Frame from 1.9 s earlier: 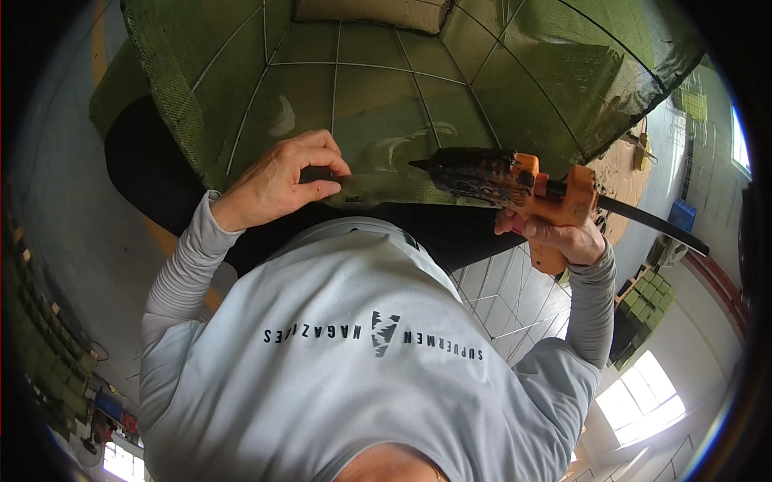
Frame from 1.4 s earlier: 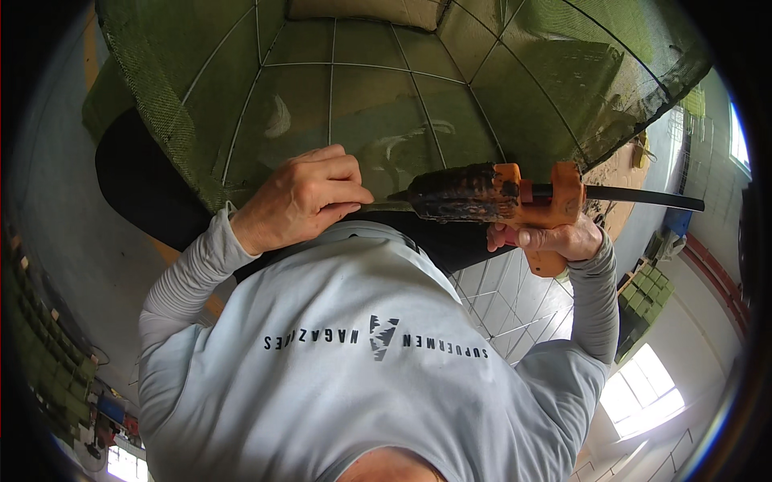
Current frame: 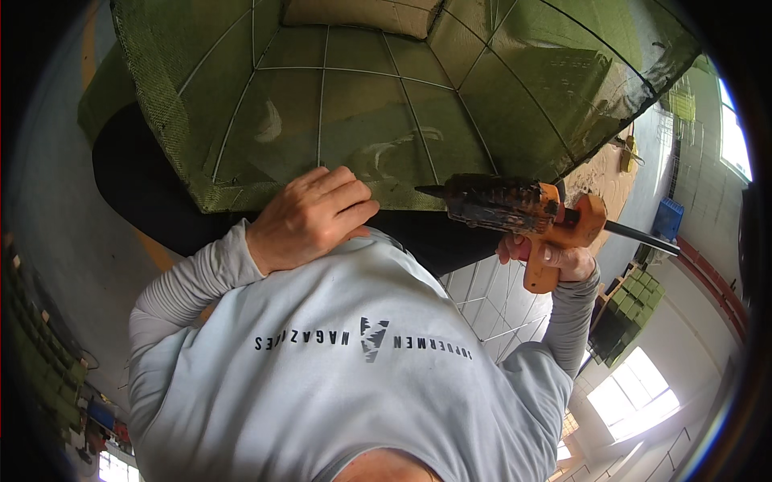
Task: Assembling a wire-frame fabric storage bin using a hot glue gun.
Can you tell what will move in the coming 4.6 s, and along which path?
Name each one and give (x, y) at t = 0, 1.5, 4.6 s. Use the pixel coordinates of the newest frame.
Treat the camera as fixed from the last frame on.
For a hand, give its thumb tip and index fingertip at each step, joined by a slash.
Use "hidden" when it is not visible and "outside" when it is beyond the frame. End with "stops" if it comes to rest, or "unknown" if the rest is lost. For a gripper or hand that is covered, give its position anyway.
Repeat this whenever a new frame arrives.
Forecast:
green fabric wire-frame bin: (368, 84) (385, 77) (380, 82)
orange hot glue gun: (531, 214) (522, 231) (505, 228)
left hand: (355, 220)/(367, 203) (358, 199)/(371, 190) (363, 201)/(367, 196)
right hand: (542, 261)/(514, 229) (515, 262)/(502, 228) (494, 254)/(504, 220)

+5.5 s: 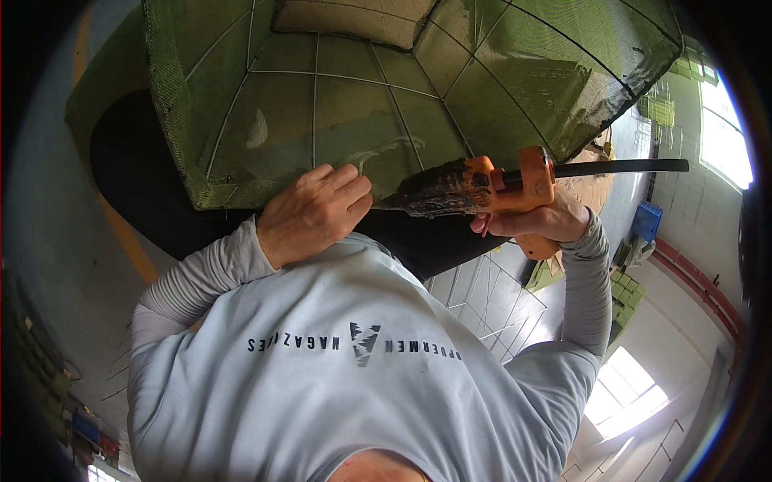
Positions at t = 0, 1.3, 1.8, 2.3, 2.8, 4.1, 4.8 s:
green fabric wire-frame bin: (368, 84) outside outside outside outside (441, 10) (370, 89)
orange hot glue gun: (495, 190) (566, 242) (568, 211) (563, 180) (551, 190) stops
left hand: (353, 210)/(356, 202) (393, 31)/(383, 17) (397, 0)/outside (394, 44)/(387, 30) (394, 51)/(388, 39) (386, 106)/(387, 94) (353, 210)/(361, 197)
right hand: (493, 236)/(481, 206) (557, 238)/(555, 227) (561, 196)/(555, 187) (557, 169)/(547, 162) (541, 233)/(535, 232) (465, 248)/(445, 251) (403, 222)/(410, 201)

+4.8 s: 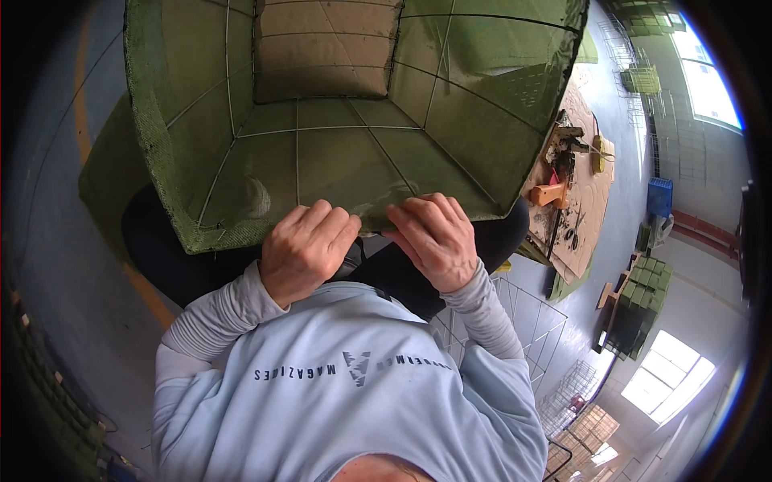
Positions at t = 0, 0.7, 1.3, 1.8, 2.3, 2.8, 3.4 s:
green fabric wire-frame bin: (338, 108) (335, 129) stops
left hand: (342, 234)/(347, 219) (347, 247)/(344, 241) (343, 249)/(349, 233) stops
right hand: (397, 239)/(398, 214) (385, 252)/(383, 226) (392, 249)/(385, 225) (390, 241)/(385, 213) (423, 229)/(418, 213) (432, 242)/(427, 213) (437, 239)/(431, 211)

